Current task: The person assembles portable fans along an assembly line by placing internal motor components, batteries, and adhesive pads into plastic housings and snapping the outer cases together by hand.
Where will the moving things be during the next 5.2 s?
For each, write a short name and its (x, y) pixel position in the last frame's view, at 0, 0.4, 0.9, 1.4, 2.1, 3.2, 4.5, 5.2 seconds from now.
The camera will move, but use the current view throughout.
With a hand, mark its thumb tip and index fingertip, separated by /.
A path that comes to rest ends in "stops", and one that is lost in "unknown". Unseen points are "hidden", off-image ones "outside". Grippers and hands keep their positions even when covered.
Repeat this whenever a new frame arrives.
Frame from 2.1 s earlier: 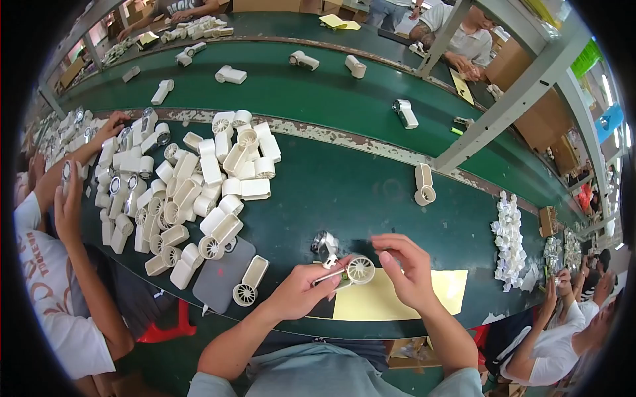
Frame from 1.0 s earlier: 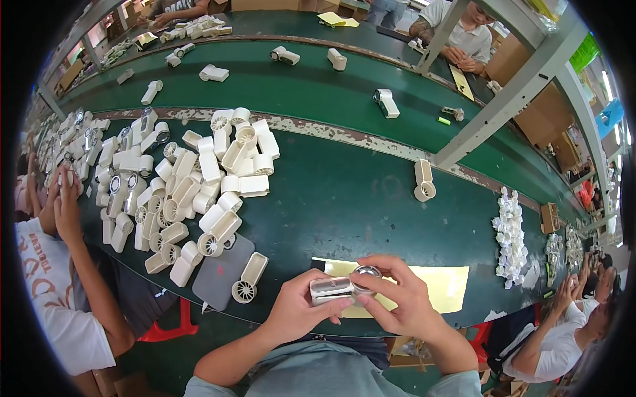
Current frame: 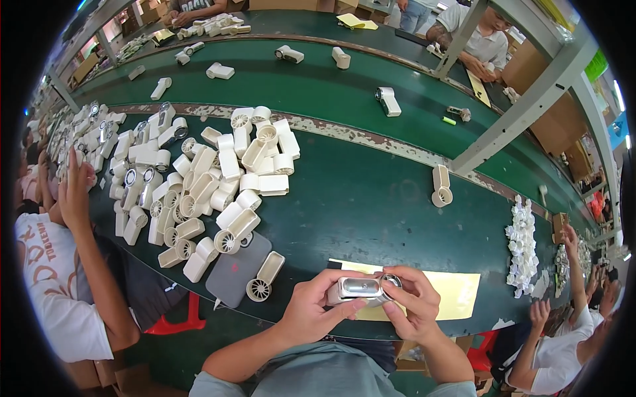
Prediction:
white plastic fan housing: (358, 292) (358, 293) (357, 294) (378, 294) (389, 289) (384, 259) (398, 318) (416, 258)
fan motor assembly with chrome faceplate: (370, 287) (370, 288) (374, 289) (375, 302) hidden (366, 263) (379, 311) (371, 263)
left hand: (362, 303)/(360, 276) (364, 303)/(363, 277) (365, 305)/(366, 277) (373, 311)/(379, 292) (372, 312)/(372, 286) (366, 280)/(367, 260) (384, 305)/(376, 256) (385, 294)/(379, 232)
right hand: (386, 301)/(382, 284) (388, 303)/(383, 287) (388, 303)/(384, 288) (397, 269)/(382, 263) (406, 273)/(384, 278) (393, 265)/(390, 236) (414, 277)/(393, 244) (399, 270)/(396, 247)

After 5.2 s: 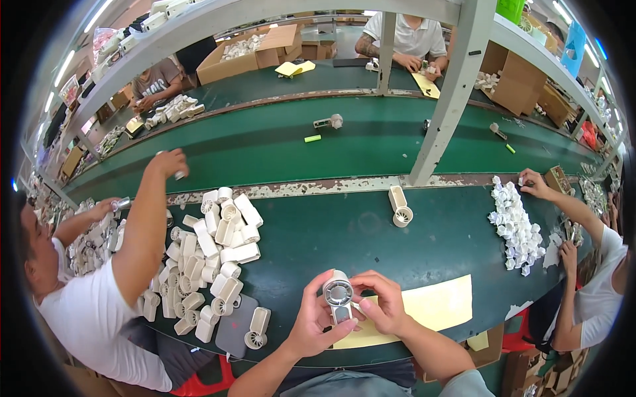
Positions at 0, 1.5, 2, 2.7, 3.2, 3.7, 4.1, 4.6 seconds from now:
white plastic fan housing: (338, 296) (250, 155) stops
white plastic fan housing: hidden hidden hidden (244, 218) (331, 337) (336, 334) (302, 301) (316, 300)
fan motor assembly with green battery: (329, 122) (329, 122) (329, 122) (399, 183) (360, 318) (379, 308) (301, 275) (301, 275)
left hand: (353, 324)/(332, 272) (327, 326)/(312, 327) (258, 237)/(244, 207) (256, 222)/(239, 194) (320, 313)/(352, 304) (332, 338)/(344, 315) (296, 305)/(310, 293) (314, 304)/(311, 283)
right hand: (360, 301)/(353, 282) (319, 180)/(317, 183) (314, 128)/(308, 115) (388, 194)/(389, 172) (362, 339)/(353, 305) (383, 324)/(382, 293) (349, 316)/(352, 302) (333, 346)/(333, 336)

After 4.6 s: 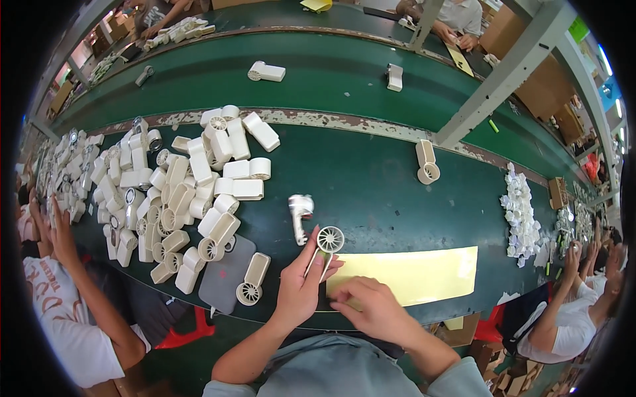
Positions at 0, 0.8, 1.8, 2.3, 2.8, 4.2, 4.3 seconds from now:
white plastic fan housing: (325, 251) (336, 256) (333, 266) (339, 259) (339, 254) (356, 277) (364, 282)
fan motor assembly with green battery: (300, 215) (300, 215) (300, 215) (300, 215) (300, 215) (323, 249) (324, 252)
black adhesive pad: (336, 289) (361, 283) (323, 276) hidden hidden hidden hidden
left hand: (324, 256)/(320, 230) (326, 271)/(333, 242) (318, 280)/(339, 251) (329, 279)/(344, 262) (332, 276)/(339, 271) (330, 298)/(339, 277) (331, 304)/(339, 282)
right hand: (338, 308)/(340, 296) (378, 291)/(368, 280) (353, 279)/(332, 267) (355, 283)/(338, 273) (340, 286)/(338, 279) (364, 273)/(342, 268) (373, 274)/(354, 266)

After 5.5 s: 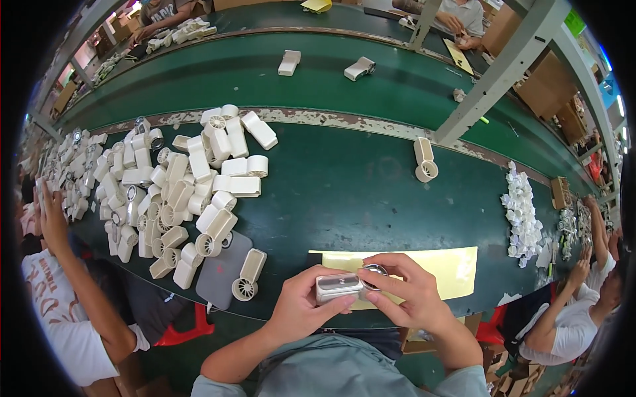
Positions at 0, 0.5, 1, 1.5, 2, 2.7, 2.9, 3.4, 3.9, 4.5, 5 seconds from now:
white plastic fan housing: (343, 290) (337, 294) (344, 297) (363, 291) (393, 293) (388, 298) (387, 300) (385, 322) (382, 225) (379, 228) (383, 53)
fan motor assembly with green battery: (352, 281) (363, 297) (369, 289) (376, 281) (369, 282) (369, 286) (369, 287) (369, 291) (351, 248) (353, 256) (359, 85)
left hand: (352, 299)/(351, 277) (368, 311)/(367, 276) (365, 314)/(361, 277) (357, 306)/(352, 275) (348, 288)/(372, 307) (370, 318)/(368, 287) (366, 317)/(368, 290) (349, 299)/(379, 304) (351, 265)/(344, 244) (351, 275)/(344, 245) (249, 225)/(226, 191)
right hand: (369, 294)/(362, 274) (375, 261)/(367, 263) (393, 259)/(370, 271) (397, 253)/(368, 269) (401, 260)/(373, 271) (415, 280)/(386, 287) (410, 282)/(385, 290) (410, 278)/(383, 281) (381, 239)/(377, 214) (369, 250)/(364, 219) (383, 107)/(378, 112)

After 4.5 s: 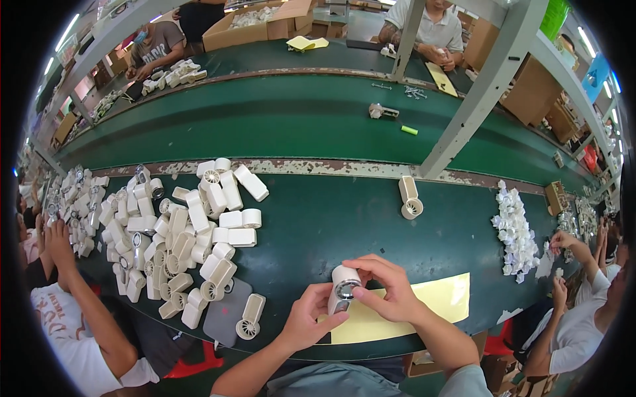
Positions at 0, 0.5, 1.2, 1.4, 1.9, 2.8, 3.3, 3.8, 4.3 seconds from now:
white plastic fan housing: (343, 288) (347, 117) stops
fan motor assembly with green battery: (345, 295) (340, 130) hidden hidden hidden hidden hidden hidden hidden
white plastic fan housing: (218, 281) (226, 287) (241, 296) (284, 315) (329, 314) (290, 316) (348, 316) (323, 296) (322, 289)
fan motor assembly with green battery: (383, 111) (383, 111) (379, 124) (382, 164) (334, 253) (324, 305) (380, 289) (327, 279) (327, 279)
left hand: (344, 313)/(336, 286) (247, 273)/(224, 245) (234, 278)/(231, 259) (302, 307)/(294, 284) (318, 310)/(331, 304) (283, 290)/(314, 267) (345, 320)/(357, 295) (319, 303)/(334, 302) (319, 296)/(318, 273)
right hand: (356, 291)/(349, 264) (365, 150)/(361, 154) (375, 137)/(376, 138) (376, 183)/(377, 186) (352, 235)/(362, 214) (327, 320)/(325, 257) (377, 296)/(392, 271) (365, 280)/(376, 253) (332, 342)/(332, 330)

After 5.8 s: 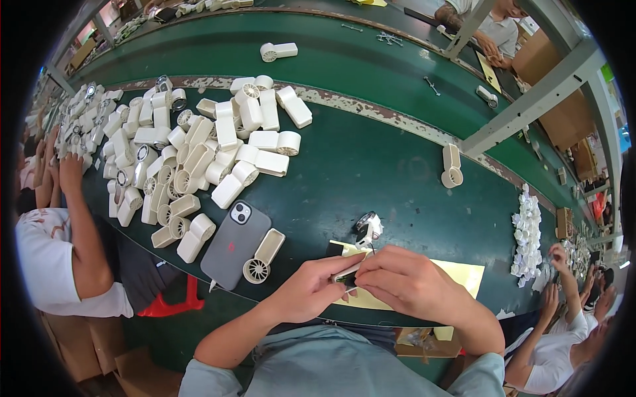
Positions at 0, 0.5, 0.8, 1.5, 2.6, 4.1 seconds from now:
white plastic fan housing: (350, 272) (353, 267) (366, 271) (370, 309) (353, 285) (373, 285)
fan motor assembly with green battery: (368, 230) (368, 230) (368, 230) (380, 278) (363, 277) hidden
left hand: (345, 285)/(366, 254) (345, 282)/(367, 255) (343, 277)/(365, 261) (354, 308)/(374, 283) (356, 298)/(360, 270) (376, 305)/(378, 265)
right hand: (371, 290)/(367, 282) (374, 291)/(360, 281) (399, 255)/(405, 236) (391, 272)/(364, 271) (384, 293)/(372, 274) (410, 251)/(385, 265)

